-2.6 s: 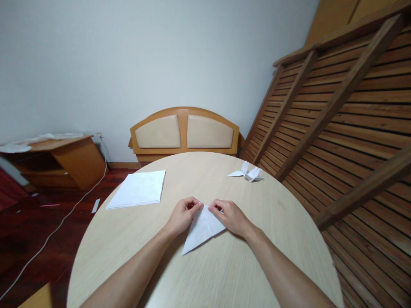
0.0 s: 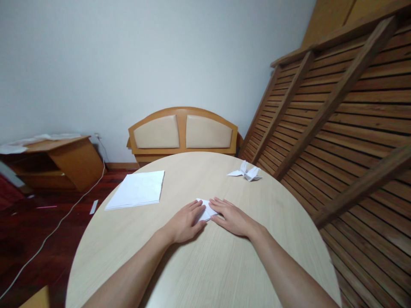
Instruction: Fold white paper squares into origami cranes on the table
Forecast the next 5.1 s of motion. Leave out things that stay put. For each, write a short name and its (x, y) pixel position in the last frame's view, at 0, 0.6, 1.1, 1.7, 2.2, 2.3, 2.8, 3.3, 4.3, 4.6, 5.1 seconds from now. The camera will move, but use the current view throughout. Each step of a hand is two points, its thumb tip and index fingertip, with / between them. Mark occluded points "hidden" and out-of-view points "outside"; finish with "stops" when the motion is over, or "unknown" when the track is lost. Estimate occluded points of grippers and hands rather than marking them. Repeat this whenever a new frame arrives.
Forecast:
partly folded white paper: (206, 211) (204, 212) (207, 214) (207, 216) (206, 212) (206, 211) (208, 202) (206, 205) (208, 204) (208, 203) (212, 206)
left hand: (205, 224)/(207, 207) (205, 219)/(209, 206) (203, 214)/(207, 205) (205, 221)/(210, 206) (194, 215)/(201, 201) (194, 214)/(201, 200) (206, 208)/(202, 189) (206, 208)/(200, 189) (198, 204)/(203, 189) (197, 204)/(205, 195) (203, 203)/(204, 197)
right hand: (211, 218)/(205, 203) (211, 213)/(202, 209) (214, 212)/(203, 207) (214, 206)/(207, 201) (215, 211)/(209, 210) (215, 212)/(210, 209) (219, 204)/(209, 193) (213, 202)/(206, 192) (222, 202)/(208, 187) (221, 200)/(210, 192) (220, 195)/(213, 193)

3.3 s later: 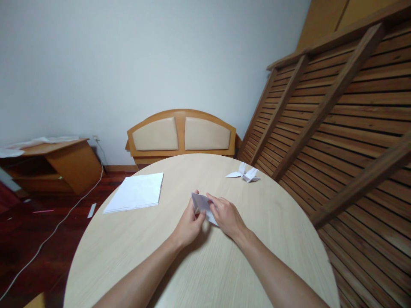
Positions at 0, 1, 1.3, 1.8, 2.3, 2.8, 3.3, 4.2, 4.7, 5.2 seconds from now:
partly folded white paper: (205, 207) (207, 205) (207, 205) (211, 207) (212, 223) (215, 225) (208, 211) stops
left hand: (205, 209)/(199, 191) (197, 205)/(202, 191) (196, 206)/(204, 196) (202, 205)/(203, 199) (206, 205)/(200, 211) (207, 207)/(205, 219) (200, 200)/(201, 208) (206, 223)/(206, 206) (198, 215)/(199, 203) (204, 220)/(208, 207)
right hand: (211, 203)/(205, 194) (221, 203)/(206, 189) (220, 202)/(209, 193) (219, 196)/(212, 194) (211, 204)/(209, 202) (211, 203)/(210, 202) (212, 205)/(212, 195) (210, 212)/(212, 198) (206, 222)/(205, 202) (207, 225)/(207, 202)

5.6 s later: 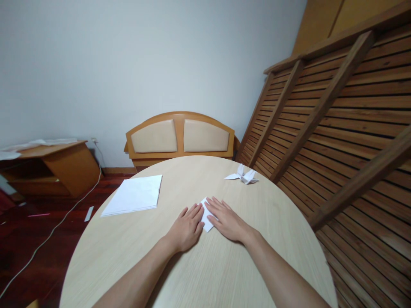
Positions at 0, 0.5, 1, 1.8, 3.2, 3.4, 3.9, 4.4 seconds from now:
left hand: (203, 223)/(205, 208) (195, 219)/(198, 208) (200, 228)/(207, 217) (199, 216)/(201, 217) (198, 218)/(201, 208) (200, 219)/(204, 210) (202, 222)/(208, 220) (200, 219)/(205, 215)
right hand: (208, 217)/(203, 204) (207, 236)/(207, 204) (206, 232)/(204, 206) (210, 213)/(209, 214) (210, 215)/(208, 201) (210, 217)/(206, 206) (211, 218)/(208, 204) (217, 209)/(210, 208)

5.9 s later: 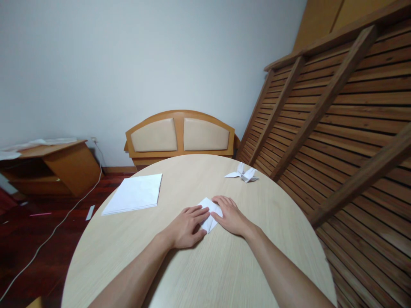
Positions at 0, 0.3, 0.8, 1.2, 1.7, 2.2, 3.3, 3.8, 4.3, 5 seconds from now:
left hand: (205, 233)/(213, 213) (206, 234)/(211, 212) (207, 239)/(212, 213) (208, 233)/(213, 214) (205, 226)/(211, 213) (207, 222)/(205, 203) (196, 213)/(201, 205) (195, 213)/(201, 212) (197, 211)/(199, 212) (192, 211)/(193, 208)
right hand: (213, 213)/(211, 202) (208, 230)/(206, 201) (213, 209)/(216, 191) (215, 203)/(218, 190) (210, 227)/(208, 199) (209, 216)/(208, 199) (218, 217)/(207, 203) (216, 217)/(211, 217) (216, 208)/(212, 210) (213, 207)/(215, 213)

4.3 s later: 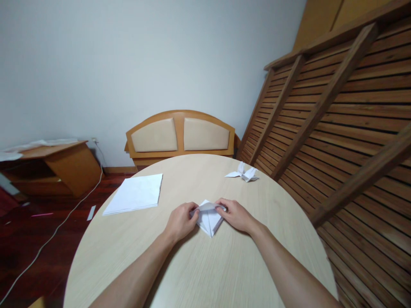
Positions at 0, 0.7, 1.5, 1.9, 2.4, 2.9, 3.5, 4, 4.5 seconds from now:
partly folded white paper: (209, 217) (207, 220) (209, 223) (208, 224) (208, 224) (208, 224) (207, 224) (206, 227) (205, 230)
left hand: (197, 211)/(200, 212) (193, 211)/(194, 208) (200, 207)/(200, 209) (200, 206)/(201, 209) (199, 205)/(203, 211) (200, 210)/(203, 208) (197, 212)/(198, 206) (199, 215)/(200, 203) (198, 207)/(197, 198)
right hand: (216, 208)/(213, 210) (214, 207)/(216, 212) (212, 204)/(217, 212) (211, 203)/(217, 214) (212, 204)/(217, 213) (212, 206)/(212, 206) (211, 205)/(210, 210) (208, 221)/(206, 218) (209, 224)/(206, 220)

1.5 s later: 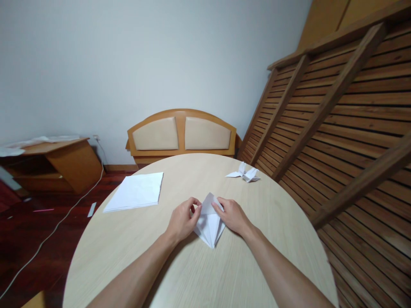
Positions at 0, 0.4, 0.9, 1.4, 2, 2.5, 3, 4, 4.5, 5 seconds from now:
partly folded white paper: (209, 222) (208, 224) (208, 224) (209, 224) (207, 223) (206, 226) (205, 230) (205, 230) (204, 225) (203, 220)
left hand: (200, 207)/(200, 208) (201, 206)/(202, 208) (200, 204)/(203, 210) (200, 210)/(204, 208) (197, 211)/(198, 205) (199, 214)/(201, 203) (198, 206)/(198, 197) (193, 198)/(196, 200) (191, 197)/(190, 200) (193, 202)/(193, 196)
right hand: (213, 203)/(217, 212) (212, 203)/(217, 214) (213, 203)/(218, 213) (212, 206)/(212, 206) (212, 204)/(210, 209) (208, 220)/(206, 217) (209, 224)/(206, 219) (209, 224)/(200, 213) (202, 229)/(204, 217) (206, 224)/(203, 209)

